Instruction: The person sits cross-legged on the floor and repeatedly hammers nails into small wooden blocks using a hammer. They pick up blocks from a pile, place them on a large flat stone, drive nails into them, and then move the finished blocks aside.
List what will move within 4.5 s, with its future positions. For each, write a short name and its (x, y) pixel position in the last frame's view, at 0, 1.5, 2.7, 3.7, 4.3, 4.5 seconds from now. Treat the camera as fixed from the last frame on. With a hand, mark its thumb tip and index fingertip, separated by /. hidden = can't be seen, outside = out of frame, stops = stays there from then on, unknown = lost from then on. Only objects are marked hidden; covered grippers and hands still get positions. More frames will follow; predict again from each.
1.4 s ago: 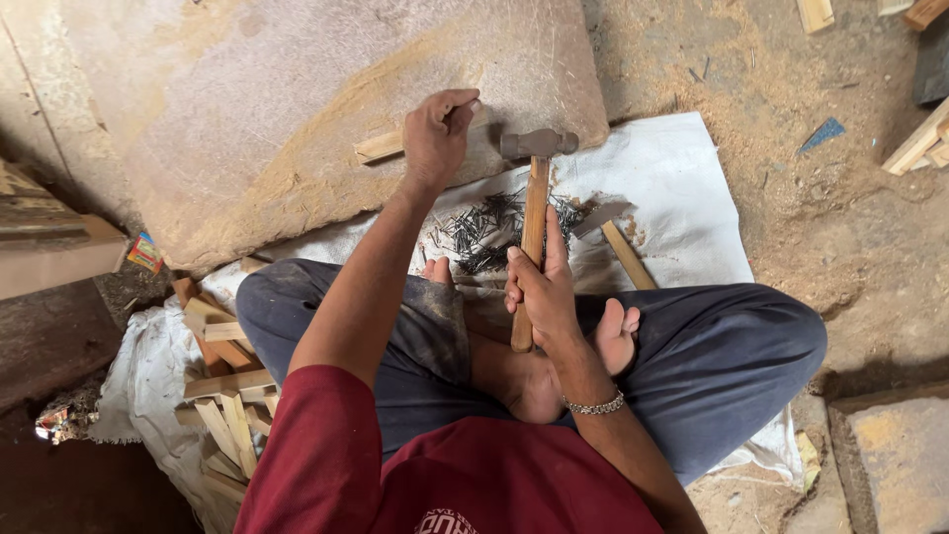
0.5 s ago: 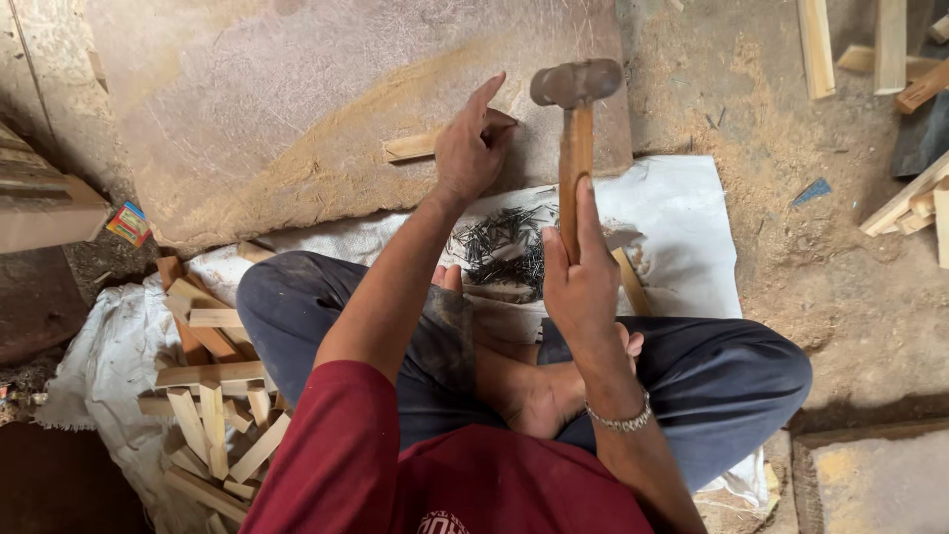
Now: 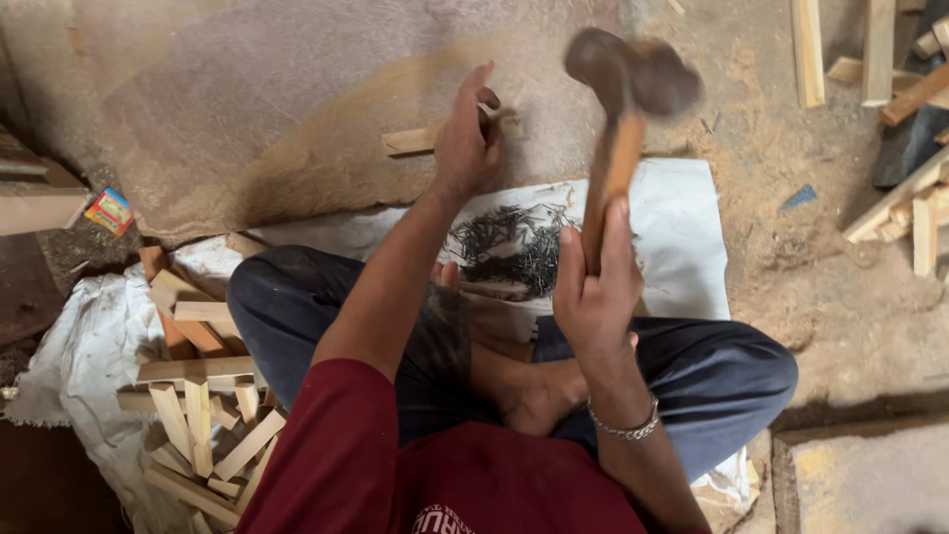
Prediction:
ball-peen hammer with wooden handle: (618, 151) (532, 254) (573, 217) (547, 236) (563, 231) (564, 231)
small pale wooden block: (445, 136) outside hidden hidden hidden hidden
small yellowish wooden block: hidden hidden (106, 383) (480, 130) (469, 133) (469, 133)
left hand: (495, 123)/(484, 66) (903, 25)/outside (111, 369)/(112, 357) (485, 147)/(478, 118) (512, 257)/(504, 246) (516, 250)/(510, 247)
right hand: (567, 234)/(618, 201) (518, 259)/(549, 219) (552, 247)/(593, 210) (525, 267)/(559, 227) (541, 259)/(579, 221) (542, 259)/(580, 221)

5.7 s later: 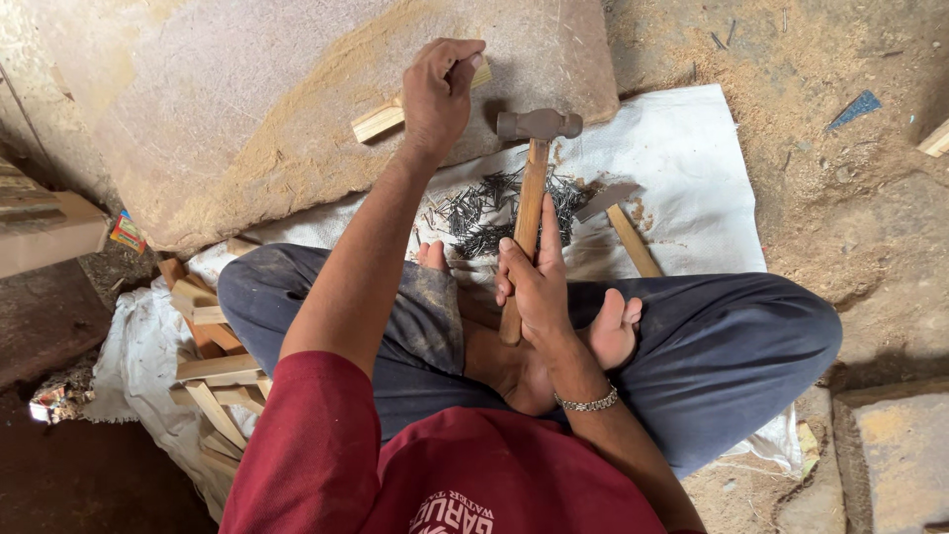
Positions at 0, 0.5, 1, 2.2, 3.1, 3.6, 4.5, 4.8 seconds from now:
ball-peen hammer with wooden handle: (531, 203) (536, 197) (528, 100) (549, 190) (548, 195) stops
small yellowish wooden block: (417, 104) (417, 104) (404, 107) (464, 23) (427, 92) (417, 95) stops
left hand: (473, 55)/(479, 50) (486, 58)/(492, 52) (498, 66)/outside (477, 37)/outside (458, 89)/(440, 65) (506, 221)/(496, 212) (480, 165)/(482, 161) (470, 64)/(475, 63)
right hand: (504, 245)/(545, 195) (509, 241)/(554, 189) (518, 183)/(544, 114) (524, 224)/(566, 175) (524, 231)/(566, 181) (525, 226)/(566, 175) (520, 229)/(561, 180) (520, 234)/(562, 185)

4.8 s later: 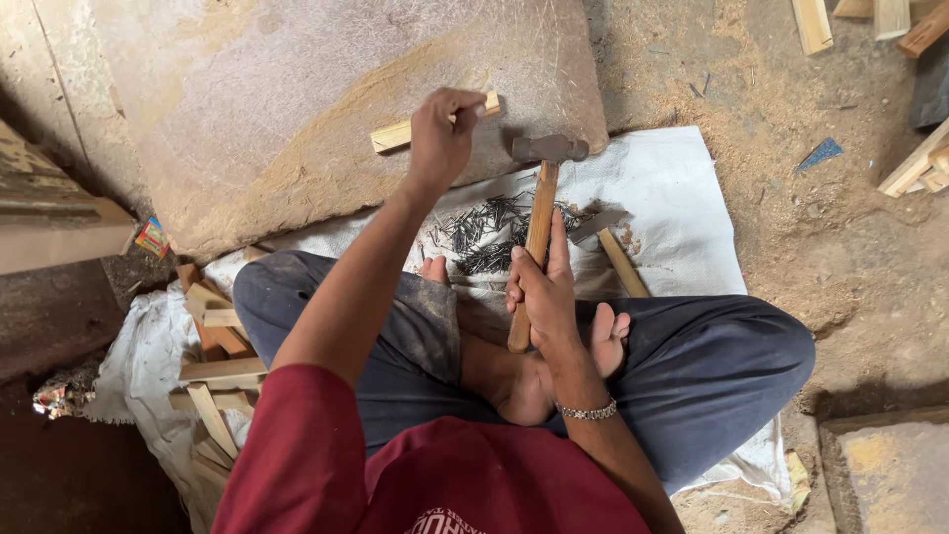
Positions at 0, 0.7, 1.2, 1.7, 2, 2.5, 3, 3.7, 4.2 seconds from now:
ball-peen hammer with wooden handle: (540, 220) (542, 222) (546, 122) (592, 99) (533, 134) (529, 224) (517, 224) (555, 210) (554, 208)
small yellowish wooden block: (432, 123) (432, 123) (423, 126) (424, 123) (424, 125) (437, 119) (594, 22) hidden hidden
small dark nail: (483, 102) (497, 97) (507, 100) hidden hidden hidden hidden hidden hidden
left hand: (478, 102)/(482, 102) (488, 98)/(496, 94) (501, 105)/(475, 46) (486, 104)/(463, 42) (479, 107)/(463, 43) (454, 108)/(448, 60) (602, 9)/outside (165, 318)/(168, 322) (249, 400)/(218, 398)
right hand: (517, 251)/(557, 211) (518, 256)/(558, 217) (523, 202)/(556, 145) (543, 195)/(597, 149) (521, 206)/(546, 153) (506, 256)/(546, 217) (496, 248)/(531, 208) (535, 233)/(573, 193) (535, 239)/(575, 196)

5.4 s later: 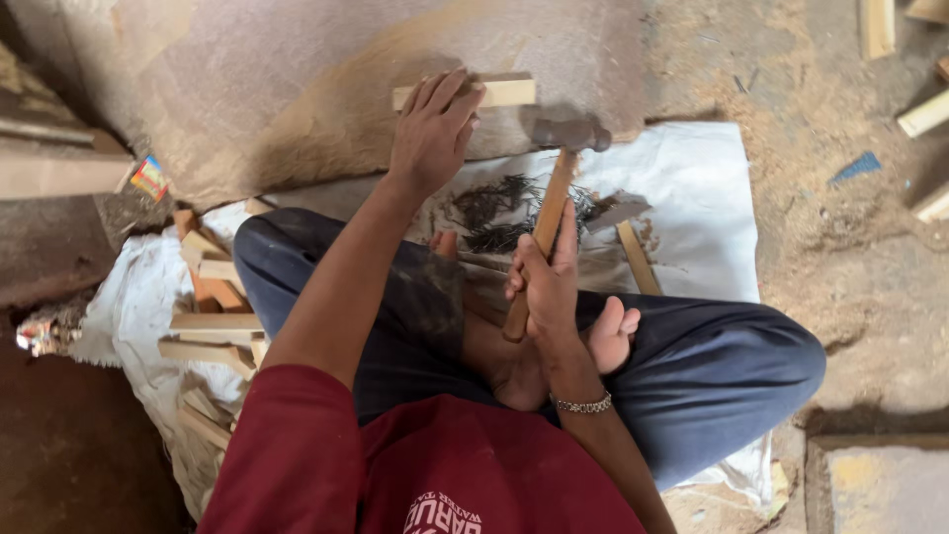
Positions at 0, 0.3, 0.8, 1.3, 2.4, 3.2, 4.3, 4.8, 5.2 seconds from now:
ball-peen hammer with wooden handle: (552, 208) (554, 208) (556, 206) (556, 206) (544, 210) (546, 210) (574, 123) (567, 193) (567, 193)
small pale wooden block: (464, 95) (460, 76) (468, 89) (465, 89) (465, 89) (465, 89) (459, 86) (458, 83) (479, 42)
left hand: (470, 121)/(474, 91) (448, 98)/(442, 80) (453, 102)/(452, 83) (509, 241)/(512, 230) (516, 61)/(520, 53) (521, 70)/(531, 65) (511, 84)/(503, 13) (515, 87)/(534, 31) outside
right hand: (525, 240)/(572, 202) (525, 240)/(572, 200) (528, 239)/(574, 200) (530, 234)/(575, 194) (515, 240)/(559, 201) (516, 243)/(563, 203) (549, 174)/(578, 125) (535, 223)/(584, 186) (539, 214)/(586, 177)

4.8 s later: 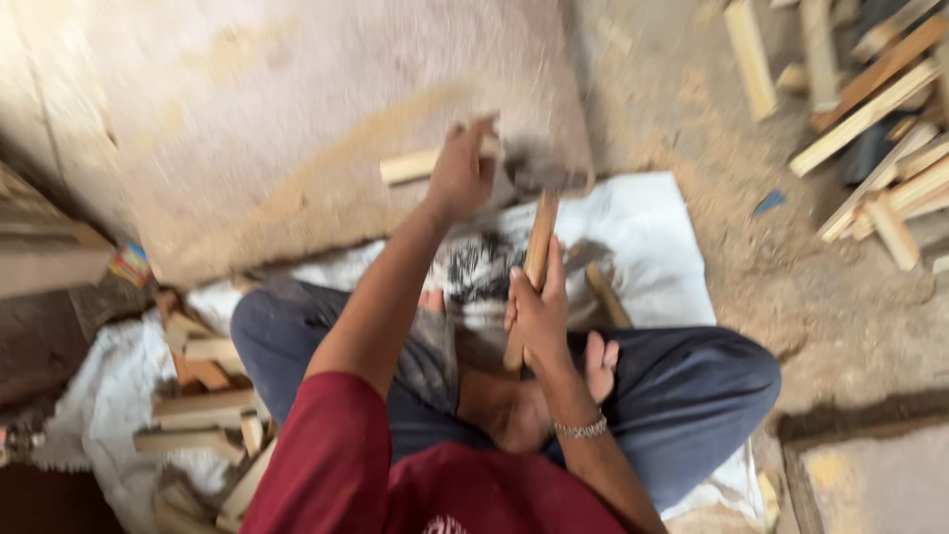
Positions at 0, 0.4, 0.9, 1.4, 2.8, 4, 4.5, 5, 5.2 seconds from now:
ball-peen hammer with wooden handle: (540, 245) (540, 245) (537, 249) (535, 252) (537, 248) (533, 254) (545, 203) (545, 170) (575, 157)
small pale wooden block: (439, 160) (458, 129) (437, 181) (447, 166) stops
small dark nail: hidden hidden hidden hidden (485, 269) (491, 142) (498, 147) (506, 149) hidden
left hand: (483, 159)/(496, 114) (441, 92)/(435, 67) (443, 186)/(439, 166) (491, 259)/(485, 242) (478, 274)/(481, 268) (482, 146)/(486, 138) (494, 150)/(494, 125) (500, 152)/(477, 104) (483, 150)/(468, 101)
right hand: (515, 274)/(553, 238) (518, 265)/(554, 230) (514, 273)/(551, 240) (513, 273)/(550, 238) (513, 276)/(553, 242) (507, 286)/(545, 251) (523, 266)/(559, 219) (530, 231)/(560, 178) (534, 227)/(576, 187)

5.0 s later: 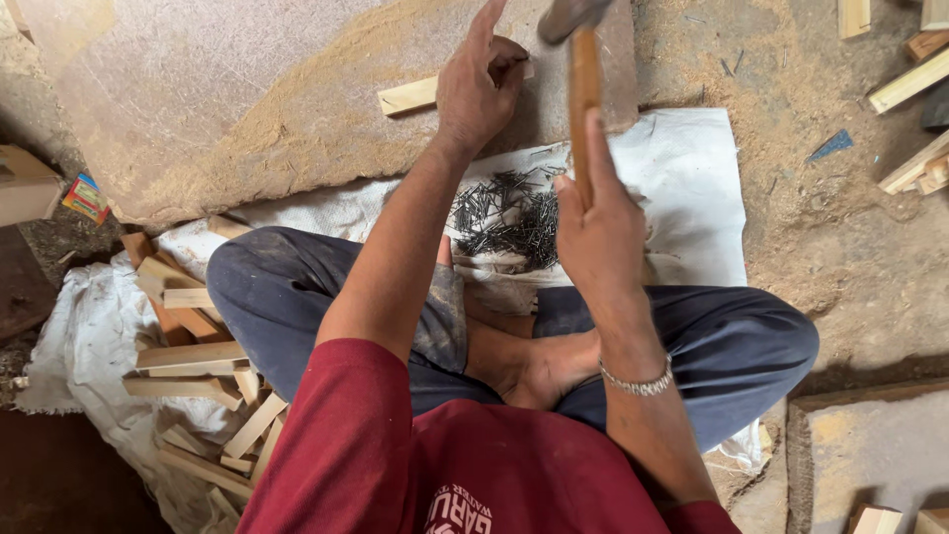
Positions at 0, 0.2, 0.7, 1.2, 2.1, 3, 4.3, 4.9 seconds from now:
ball-peen hammer with wooden handle: (584, 96) (636, 85) (562, 196) (532, 191) (546, 203) (568, 185) (557, 196) (557, 199)
small pale wooden block: (446, 89) (450, 86) (453, 82) (448, 38) hidden hidden hidden hidden
small tan wooden block: hidden hidden hidden hidden hidden (179, 381) (469, 99) (449, 87)
left hand: (520, 65)/outside (499, 61)/outside (490, 62)/outside (398, 70)/(387, 20) (256, 192)/(255, 195) (197, 367)/(205, 372) (445, 105)/(451, 84) (512, 227)/(503, 201)
right hand: (559, 174)/(601, 108) (570, 175)/(634, 129) (531, 225)/(580, 182) (507, 225)/(542, 182) (530, 237)/(569, 195) (547, 216)/(591, 171) (532, 230)/(574, 188) (531, 225)/(575, 180)

